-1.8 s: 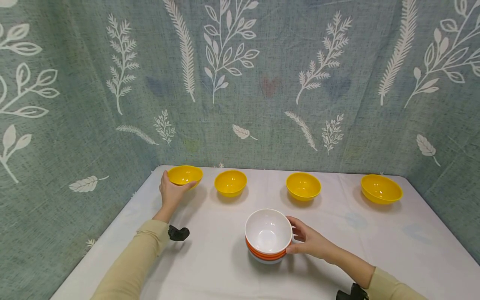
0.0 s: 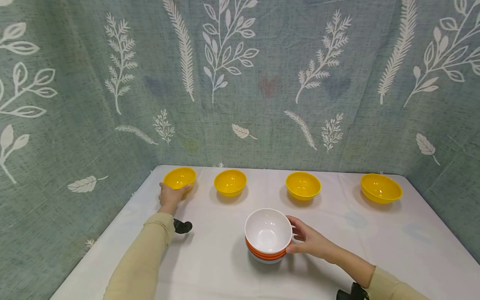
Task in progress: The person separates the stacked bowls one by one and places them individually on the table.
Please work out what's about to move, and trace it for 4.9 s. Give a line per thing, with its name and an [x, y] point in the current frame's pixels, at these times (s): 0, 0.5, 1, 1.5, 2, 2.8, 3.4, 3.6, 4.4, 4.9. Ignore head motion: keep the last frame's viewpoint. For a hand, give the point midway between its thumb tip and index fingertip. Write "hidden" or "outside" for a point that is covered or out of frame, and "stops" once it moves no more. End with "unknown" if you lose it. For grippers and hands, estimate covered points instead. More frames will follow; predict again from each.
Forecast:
white bowl: [269, 232] [269, 232] [269, 232] [269, 232] [269, 232] [269, 232] [268, 231] [268, 231] [287, 215] [325, 208]
left hand: [165, 184] [163, 183] [172, 171] [206, 190] [234, 215] [247, 229] stops
right hand: [274, 230] [274, 230] [274, 230] [275, 227] [274, 228] [269, 228] [266, 229] [266, 228] [286, 215] [325, 207]

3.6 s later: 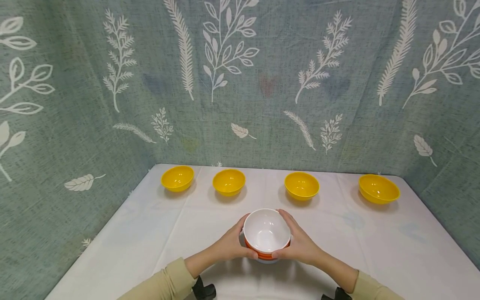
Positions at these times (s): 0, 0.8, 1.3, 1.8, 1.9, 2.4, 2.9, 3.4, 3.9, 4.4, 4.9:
white bowl: [267, 231] [287, 215] [324, 208] [370, 214] [378, 219] [399, 233] [406, 240] [410, 241] stops
right hand: [265, 228] [285, 215] [324, 208] [371, 214] [379, 217] [400, 229] [406, 237] [411, 242] unknown

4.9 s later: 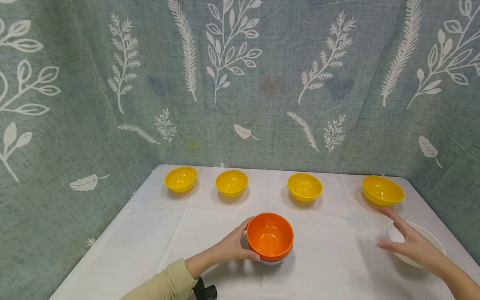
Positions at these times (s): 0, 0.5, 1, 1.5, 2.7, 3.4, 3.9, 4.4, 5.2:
orange bowl: [270, 235] [270, 235] [270, 235] [270, 235] [270, 235] [276, 223] [305, 205] [320, 220] [318, 232]
right hand: [368, 222] [315, 222] [296, 225] [279, 229] [267, 231] [275, 219] [303, 204] [316, 217] [315, 230]

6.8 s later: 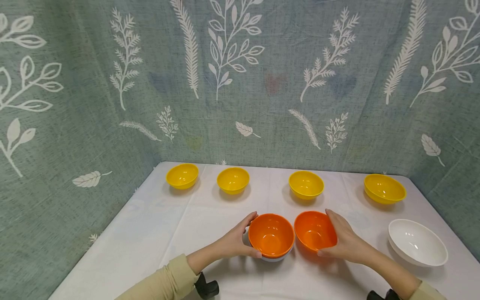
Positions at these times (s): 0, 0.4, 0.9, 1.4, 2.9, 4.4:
orange bowl: [271, 236] [271, 236] [271, 236] [271, 236] [242, 210] [224, 218]
left hand: [251, 230] [252, 230] [253, 230] [253, 229] [225, 207] [208, 216]
right hand: [311, 229] [295, 229] [278, 235] stops

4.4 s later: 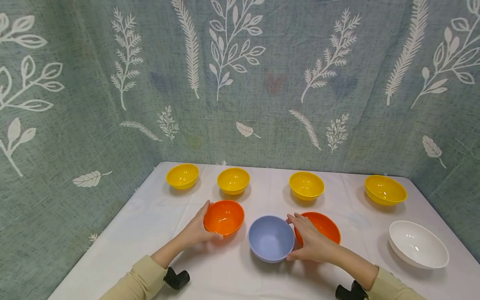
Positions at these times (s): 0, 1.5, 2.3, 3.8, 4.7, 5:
blue bowl: [271, 239] [271, 239] [271, 239] [272, 237] [239, 210] [216, 200]
left hand: [208, 216] [234, 217] [253, 235] [256, 234] [221, 208] [200, 199]

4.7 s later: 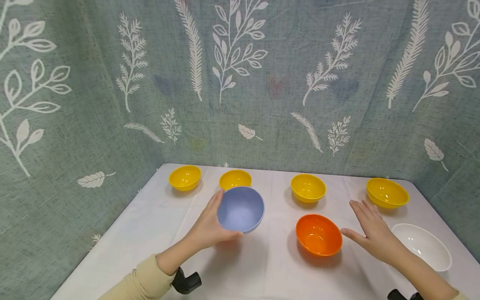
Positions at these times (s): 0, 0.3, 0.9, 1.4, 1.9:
blue bowl: [241, 211] [218, 201] [186, 198] [174, 207] [167, 213]
left hand: [224, 209] [203, 200] [170, 198] [158, 206] [150, 213]
right hand: [335, 215] [345, 217] stops

